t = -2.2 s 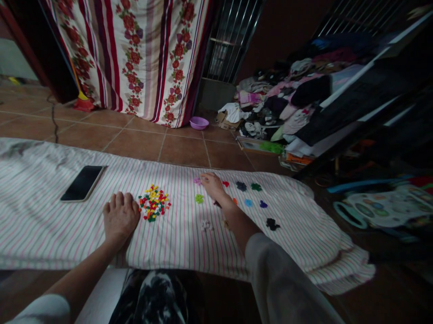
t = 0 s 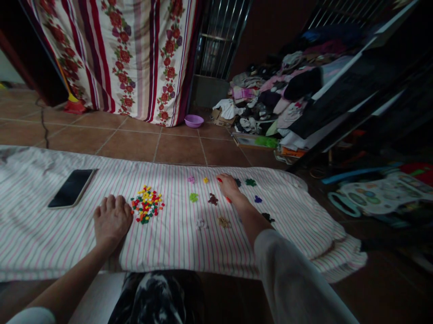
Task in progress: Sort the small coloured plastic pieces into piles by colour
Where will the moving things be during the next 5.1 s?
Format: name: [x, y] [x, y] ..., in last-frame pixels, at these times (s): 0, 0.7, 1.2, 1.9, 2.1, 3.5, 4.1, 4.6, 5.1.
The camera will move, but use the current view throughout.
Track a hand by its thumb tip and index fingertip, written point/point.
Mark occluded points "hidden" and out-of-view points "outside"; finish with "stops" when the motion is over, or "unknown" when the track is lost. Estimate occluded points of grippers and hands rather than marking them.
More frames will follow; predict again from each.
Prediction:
small red plastic piece: hidden hidden [163, 204] [162, 202] [162, 202] [219, 178] stops
right hand: [221, 181]/[216, 179] [218, 179]/[215, 174] [170, 198]/[164, 199] [167, 204]/[160, 202] [166, 205]/[160, 204] [222, 177]/[219, 178] [220, 181]/[217, 177] stops

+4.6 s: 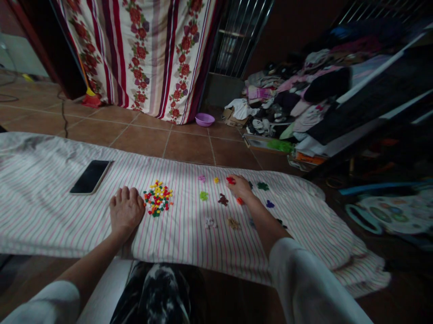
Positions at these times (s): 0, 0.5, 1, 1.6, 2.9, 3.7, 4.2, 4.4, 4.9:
small orange plastic piece: hidden hidden hidden [169, 192] [195, 194] [240, 199] stops
right hand: [230, 184]/[228, 177] [231, 184]/[228, 179] [211, 182]/[207, 180] [171, 192]/[166, 193] [198, 199]/[193, 197] [245, 201]/[236, 196] [240, 204]/[235, 196] [238, 203]/[234, 196] [237, 201]/[233, 197]

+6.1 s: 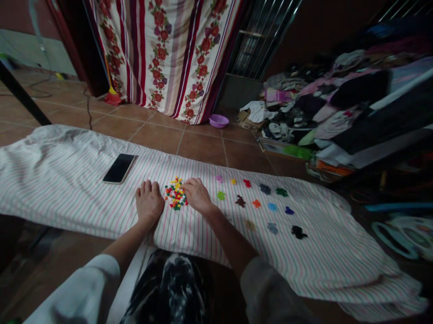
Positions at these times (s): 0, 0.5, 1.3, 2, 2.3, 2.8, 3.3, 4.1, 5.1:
small yellow plastic piece: hidden hidden [183, 181] [184, 179] [187, 180] [206, 182] [239, 178] [233, 180] [233, 180]
right hand: [186, 189]/[179, 189] [184, 185]/[179, 186] [185, 182]/[181, 184] [187, 180]/[183, 179] [190, 181]/[186, 181] [210, 184]/[203, 182] [241, 181]/[236, 177] [234, 181]/[230, 176] [233, 182]/[230, 177]

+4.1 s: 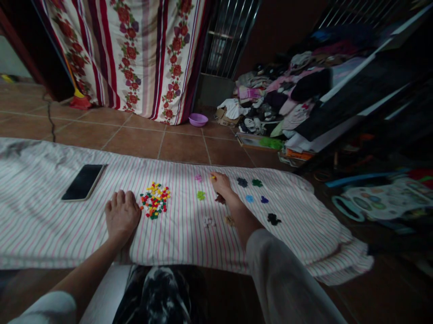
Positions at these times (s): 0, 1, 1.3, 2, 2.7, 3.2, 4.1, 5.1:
small yellow plastic piece: hidden hidden hidden [156, 184] [156, 181] [201, 170] [214, 177] hidden
right hand: [213, 179]/[209, 174] [212, 180]/[209, 175] [211, 178]/[209, 172] [160, 185]/[154, 185] [161, 183]/[155, 181] [199, 173]/[194, 171] [217, 179]/[211, 177] [161, 186]/[156, 187]

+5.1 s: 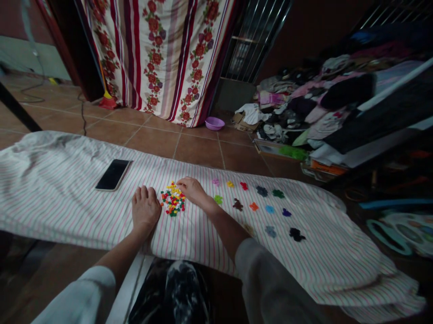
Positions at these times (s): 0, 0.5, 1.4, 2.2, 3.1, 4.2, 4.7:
small yellow plastic piece: [177, 184] [174, 183] [234, 180] [233, 181] hidden hidden hidden
small yellow plastic piece: hidden hidden hidden hidden hidden [182, 177] [233, 181]
right hand: [181, 186]/[175, 187] [177, 184]/[172, 184] [235, 182]/[232, 179] [235, 184]/[230, 179] [194, 180]/[187, 179] [181, 178]/[179, 178] [232, 181]/[230, 181]

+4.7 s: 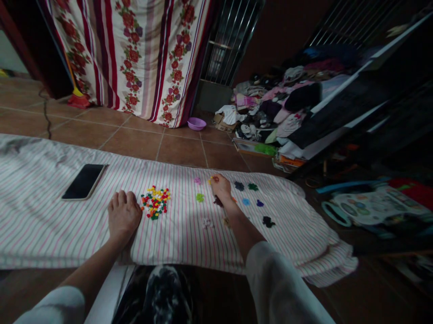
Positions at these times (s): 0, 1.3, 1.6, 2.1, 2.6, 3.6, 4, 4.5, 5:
small yellow plastic piece: hidden hidden hidden hidden [170, 195] [214, 202] [204, 198] [213, 183] [216, 177]
left hand: [135, 203]/[132, 199] [135, 203]/[132, 197] [134, 203]/[132, 196] [134, 203]/[131, 197] [134, 203]/[131, 197] [132, 240]/[128, 220] [141, 250]/[142, 239] [192, 249]/[197, 241] [136, 204]/[136, 200]
right hand: [212, 179]/[210, 178] [217, 185]/[212, 180] [219, 185]/[214, 180] [178, 194]/[172, 194] [172, 199]/[169, 197] [218, 209]/[212, 205] [206, 204]/[200, 199] [216, 187]/[210, 185] [220, 179]/[214, 177]

